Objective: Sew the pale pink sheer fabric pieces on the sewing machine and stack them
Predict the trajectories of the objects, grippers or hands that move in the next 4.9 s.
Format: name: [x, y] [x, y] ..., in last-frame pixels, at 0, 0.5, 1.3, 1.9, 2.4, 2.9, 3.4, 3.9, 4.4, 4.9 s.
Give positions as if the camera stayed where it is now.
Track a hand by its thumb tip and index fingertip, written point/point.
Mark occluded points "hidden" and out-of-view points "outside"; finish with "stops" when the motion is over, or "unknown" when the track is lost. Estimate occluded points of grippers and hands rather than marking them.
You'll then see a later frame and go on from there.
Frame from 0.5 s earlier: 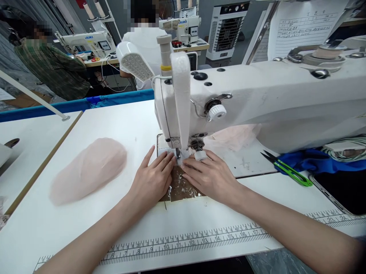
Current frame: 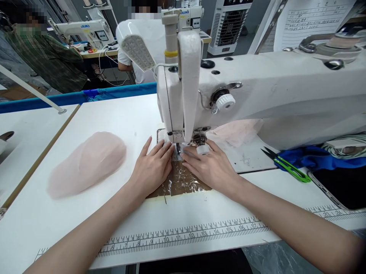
pale pink sheer fabric piece: [180, 151] [179, 151] [161, 199] [127, 261] [55, 251] [69, 164] [92, 163] [92, 162] hidden hidden
left hand: [171, 159]/[177, 146] [173, 159]/[174, 145] [148, 207]/[154, 200] [110, 238]/[141, 205] [77, 230]/[87, 196] [44, 138]/[64, 141] [78, 149]/[83, 142] [69, 149]/[84, 144] [195, 184]/[198, 186] [190, 179]/[195, 180]
right hand: [186, 161]/[184, 157] [201, 155]/[189, 154] [183, 192]/[175, 195] [134, 189]/[125, 202] [70, 233]/[35, 249] [99, 159]/[86, 134] [118, 157]/[108, 138] [168, 180]/[151, 173] [254, 136]/[239, 131] [224, 119]/[219, 123]

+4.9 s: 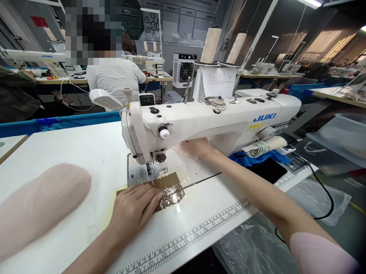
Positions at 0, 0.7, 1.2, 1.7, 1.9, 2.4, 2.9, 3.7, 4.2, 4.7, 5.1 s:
pale pink sheer fabric piece: [190, 149] [181, 217] [159, 245] [157, 226] [154, 226] [156, 227] [153, 224] [150, 221] [150, 221] [150, 228] [154, 221]
left hand: [157, 194]/[162, 194] [166, 209]/[156, 198] [153, 207]/[158, 196] [158, 198]/[149, 191] [154, 191]/[147, 193] [148, 194]/[153, 194] [147, 193]/[150, 193] [147, 194]/[152, 190] [147, 195]/[150, 192] [148, 197]/[154, 191] [146, 192]/[145, 195]
right hand: [182, 139]/[180, 142] [153, 193]/[166, 203] [166, 214]/[165, 212] [152, 195]/[155, 194] [153, 194]/[156, 191] [155, 191]/[157, 193] [153, 191]/[153, 190] [155, 192]/[153, 193] [157, 192]/[151, 192] [161, 196]/[155, 201] [154, 184]/[154, 189]

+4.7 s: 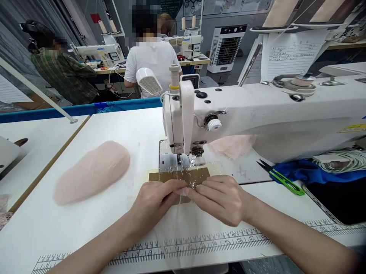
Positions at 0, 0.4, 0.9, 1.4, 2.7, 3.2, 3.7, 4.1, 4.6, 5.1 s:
pale pink sheer fabric piece: [182, 222] [182, 212] [189, 204] [187, 199] [188, 191] [187, 188] [182, 187] [186, 185] [183, 169] [183, 179]
left hand: [180, 189]/[186, 184] [176, 182]/[175, 184] [176, 186]/[186, 178] [178, 184]/[185, 175] [181, 180]/[185, 169] [181, 176]/[183, 166] [171, 208]/[174, 204] [175, 191]/[177, 190] [174, 172]/[165, 179] [179, 189]/[183, 186]
right hand: [194, 194]/[187, 196] [184, 176]/[184, 181] [185, 169]/[185, 168] [195, 164]/[193, 161] [193, 172]/[184, 167] [194, 169]/[185, 166] [196, 199]/[197, 202] [189, 199]/[191, 189] [191, 166]/[185, 165] [194, 184]/[191, 189]

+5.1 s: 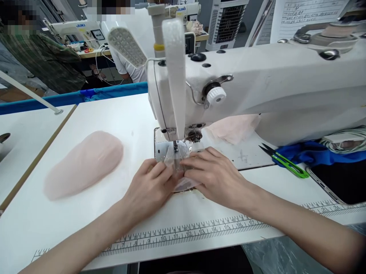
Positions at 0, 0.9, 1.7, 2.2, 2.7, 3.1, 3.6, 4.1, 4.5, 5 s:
pale pink sheer fabric piece: [180, 167] [180, 163] [178, 156] [178, 155] [180, 154] [180, 161] [180, 164] [179, 159] [178, 158] [177, 155]
left hand: [176, 178]/[181, 174] [174, 172]/[183, 162] [174, 157]/[181, 160] [163, 156]/[173, 154] [175, 155]/[176, 160] [177, 165]/[173, 169] [174, 174]/[182, 164] [173, 165]/[181, 156] [170, 165]/[181, 160] [170, 164]/[179, 158]
right hand: [193, 172]/[189, 177] [191, 162]/[185, 167] [183, 154]/[182, 157] [185, 153]/[181, 154] [182, 151]/[183, 153] [184, 160]/[182, 162] [192, 165]/[185, 171] [190, 159]/[183, 162] [188, 160]/[180, 160] [189, 158]/[181, 159]

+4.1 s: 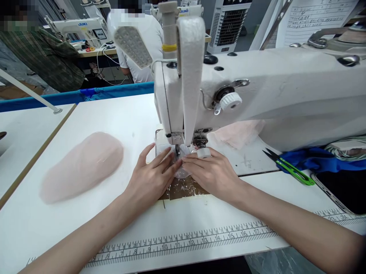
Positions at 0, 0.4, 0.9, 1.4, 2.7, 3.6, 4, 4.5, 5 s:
pale pink sheer fabric piece: [181, 163] [180, 162] [179, 159] [179, 158] [180, 178] [187, 177] [186, 175] [182, 173] [182, 171]
left hand: [175, 169]/[183, 160] [171, 170]/[183, 164] [171, 168]/[181, 162] [172, 165]/[182, 158] [174, 171]/[184, 164] [183, 179]/[184, 162] [182, 178]/[184, 161] [185, 204]/[183, 177] [175, 185]/[183, 171]
right hand: [192, 164]/[185, 167] [190, 164]/[182, 164] [191, 162]/[183, 163] [190, 159]/[183, 161] [195, 166]/[184, 165] [193, 163]/[186, 158] [194, 163]/[187, 160] [188, 183]/[186, 173] [190, 177]/[185, 180]

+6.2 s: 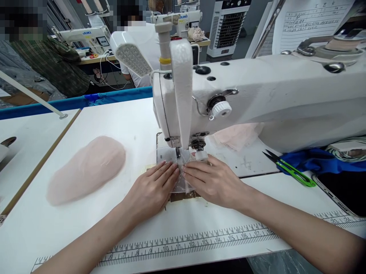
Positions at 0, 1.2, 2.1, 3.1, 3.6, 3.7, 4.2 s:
pale pink sheer fabric piece: [182, 172] [181, 163] [179, 157] [154, 183] [183, 192] [184, 201] [182, 209]
left hand: [173, 183]/[182, 172] [177, 185]/[180, 172] [179, 178]/[178, 161] [194, 231]/[196, 213] [171, 174]/[167, 179] [173, 175]/[171, 180] [175, 176]/[173, 179]
right hand: [190, 176]/[183, 175] [191, 176]/[182, 170] [193, 166]/[181, 161] [185, 186]/[169, 181] [195, 171]/[183, 165] [187, 179]/[178, 160] [183, 179]/[186, 183]

